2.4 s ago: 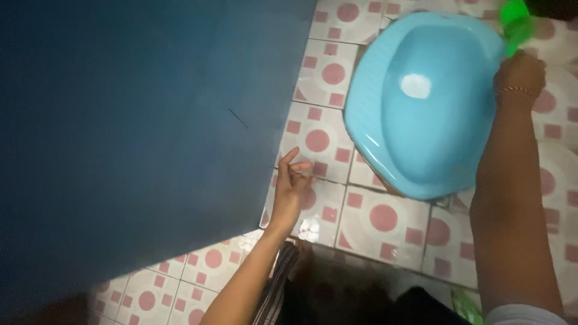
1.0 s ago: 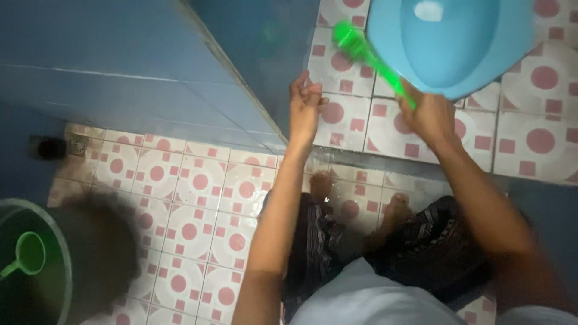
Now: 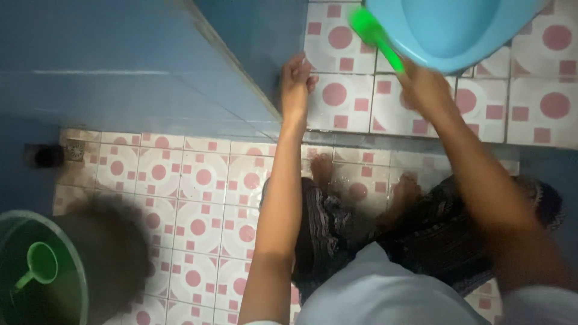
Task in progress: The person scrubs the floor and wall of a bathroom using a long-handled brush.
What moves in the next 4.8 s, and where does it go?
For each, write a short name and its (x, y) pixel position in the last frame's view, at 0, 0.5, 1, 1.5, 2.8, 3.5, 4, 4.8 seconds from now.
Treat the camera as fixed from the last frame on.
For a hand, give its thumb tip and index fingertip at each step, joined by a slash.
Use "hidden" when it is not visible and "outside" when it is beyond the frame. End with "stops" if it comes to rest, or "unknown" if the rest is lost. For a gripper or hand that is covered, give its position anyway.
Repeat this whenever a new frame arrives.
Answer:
green long-handled brush: (383, 45) (356, 108) (356, 112) (504, 129) (387, 85) (329, 186) (328, 147) (379, 83)
left hand: (306, 67)/(303, 56) (308, 68)/(309, 57) (315, 72)/(318, 57) (329, 70)/(332, 57) (259, 214)/(247, 204) (278, 258)/(264, 251) (299, 216)/(284, 207) (361, 63)/(358, 54)
right hand: (399, 80)/(403, 58) (382, 153)/(383, 130) (383, 156)/(384, 136) (495, 180)/(494, 187) (376, 76)/(373, 86) (320, 187)/(318, 192) (359, 164)/(359, 164) (411, 117)/(405, 94)

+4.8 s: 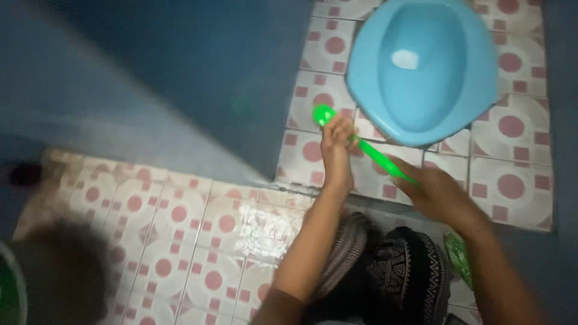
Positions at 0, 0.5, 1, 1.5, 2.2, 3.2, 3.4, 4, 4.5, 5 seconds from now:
green long-handled brush: (366, 147) (367, 17) (397, 134) (350, 133) (366, 175) (555, 127) (571, 83) (549, 226) (556, 189) (519, 207)
left hand: (351, 127)/(349, 117) (331, 87)/(327, 76) (317, 97)/(319, 87) (318, 95)/(320, 85) (319, 92)/(323, 83) (395, 102)/(398, 99) (406, 108)/(408, 101) (396, 105)/(400, 95) (353, 108)/(356, 103) (307, 111)/(314, 101)
right hand: (394, 186)/(390, 161) (369, 44)/(371, 41) (409, 173)/(408, 152) (360, 164)/(361, 147) (379, 226)/(381, 215) (547, 157)/(547, 149) (560, 116)/(566, 105) (538, 277)/(532, 266) (545, 226)/(550, 216) (521, 257)/(512, 260)

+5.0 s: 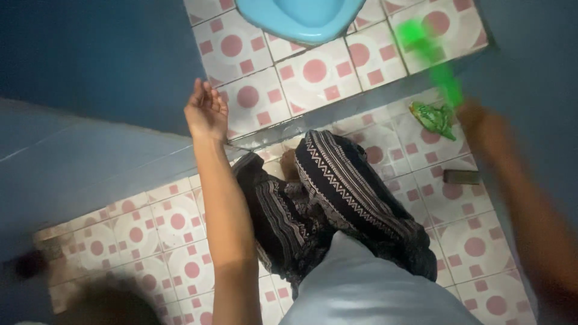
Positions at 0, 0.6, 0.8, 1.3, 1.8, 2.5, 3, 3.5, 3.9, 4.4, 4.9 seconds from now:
green long-handled brush: (437, 67) (289, 93) (310, 101) (212, 50) (247, 122) (291, 87) (288, 121) (272, 133) (390, 87) (356, 74) (293, 103)
left hand: (198, 92)/(199, 78) (195, 90)/(196, 85) (190, 93)/(192, 85) (194, 86)/(196, 76) (191, 84)/(193, 74) (193, 85)/(197, 74) (199, 78)/(203, 67) (205, 67)/(210, 60) (199, 71)/(200, 59) (198, 71)/(202, 60) (194, 74)/(197, 63)
right hand: (458, 112)/(456, 119) (327, 116)/(315, 99) (358, 118)/(342, 100) (233, 67)/(235, 59) (276, 146)/(268, 125) (324, 118)/(319, 100) (322, 157)/(319, 136) (318, 168)/(309, 149) (396, 133)/(402, 122) (370, 124)/(374, 115) (332, 135)/(330, 113)

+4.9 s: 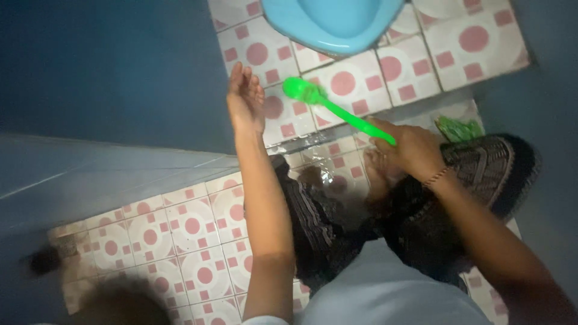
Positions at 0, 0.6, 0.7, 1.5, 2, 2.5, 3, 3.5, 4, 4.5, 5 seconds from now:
green long-handled brush: (336, 109) (279, 18) outside (284, 96) (281, 47) (352, 110) (437, 86) (357, 117) (449, 87) outside outside
left hand: (236, 74)/(238, 63) (240, 74)/(243, 65) (242, 77)/(246, 67) (239, 73)/(242, 65) (241, 77)/(243, 67) (240, 81)/(243, 70) (245, 77)/(250, 66) (306, 54)/(312, 42) (318, 44)/(324, 33) (334, 36)/(338, 27) (335, 34)/(339, 26)
right hand: (376, 144)/(374, 122) (303, 36)/(304, 24) outside (317, 122)/(313, 99) (314, 72)/(316, 55) (395, 151)/(394, 125) (481, 133)/(490, 142) (410, 144)/(411, 121) (500, 125)/(509, 103) outside (527, 37)/(534, 34)

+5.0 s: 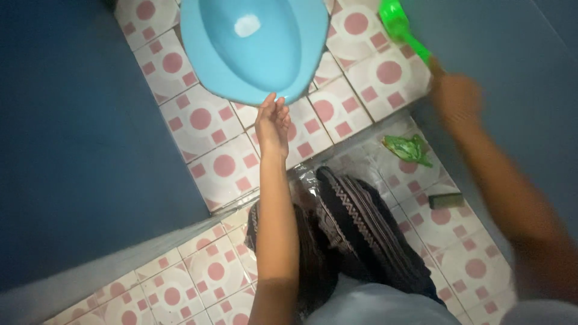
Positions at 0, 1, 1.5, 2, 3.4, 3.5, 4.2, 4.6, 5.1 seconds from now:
green long-handled brush: (409, 39) (416, 80) (309, 130) (212, 86) (237, 185) (237, 194) (326, 160) (313, 169) (386, 121)
left hand: (270, 105)/(273, 96) (233, 126)/(237, 112) (209, 145)/(210, 134) (197, 151)/(204, 148) (189, 172)/(191, 163) (189, 175)/(190, 165) (216, 157)/(217, 146) (221, 153)/(223, 142) (230, 144)/(237, 131)
right hand: (433, 81)/(439, 76) (449, 122)/(447, 99) (343, 153)/(336, 136) (235, 93)/(230, 82) (273, 211)/(260, 189) (275, 222)/(262, 199) (362, 202)/(368, 200) (355, 204)/(351, 187) (419, 166)/(416, 148)

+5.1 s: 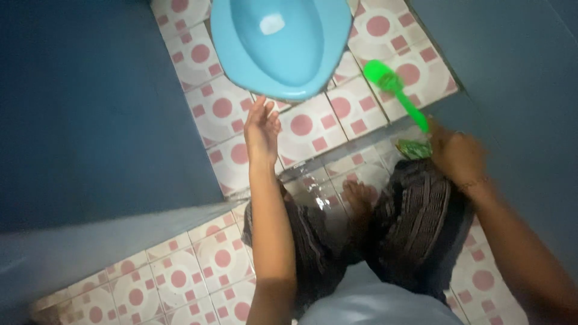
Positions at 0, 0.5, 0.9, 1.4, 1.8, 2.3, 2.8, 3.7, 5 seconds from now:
green long-handled brush: (402, 97) outside outside outside (466, 98) (342, 126) (304, 125) (254, 146) (298, 154)
left hand: (258, 107)/(264, 97) (255, 75)/(256, 67) (249, 83)/(251, 77) (271, 81)/(274, 73) (266, 90)/(269, 82) (237, 105)/(239, 98) (204, 121)/(205, 111) (193, 120)/(192, 111) (227, 85)/(228, 75)
right hand: (431, 140)/(429, 124) outside outside (425, 31)/(431, 23) (487, 136)/(485, 128) (386, 145)/(376, 132) (340, 141)/(331, 128) (294, 170)/(279, 154) (340, 183)/(333, 171)

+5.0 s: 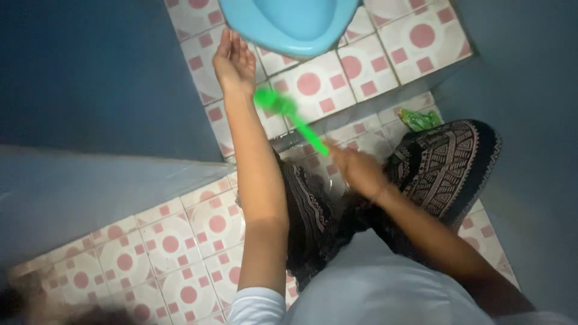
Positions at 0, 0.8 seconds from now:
green long-handled brush: (297, 122) (344, 99)
left hand: (225, 41)/(227, 30) (247, 45)/(249, 36)
right hand: (339, 155)/(332, 143) (375, 147)/(370, 125)

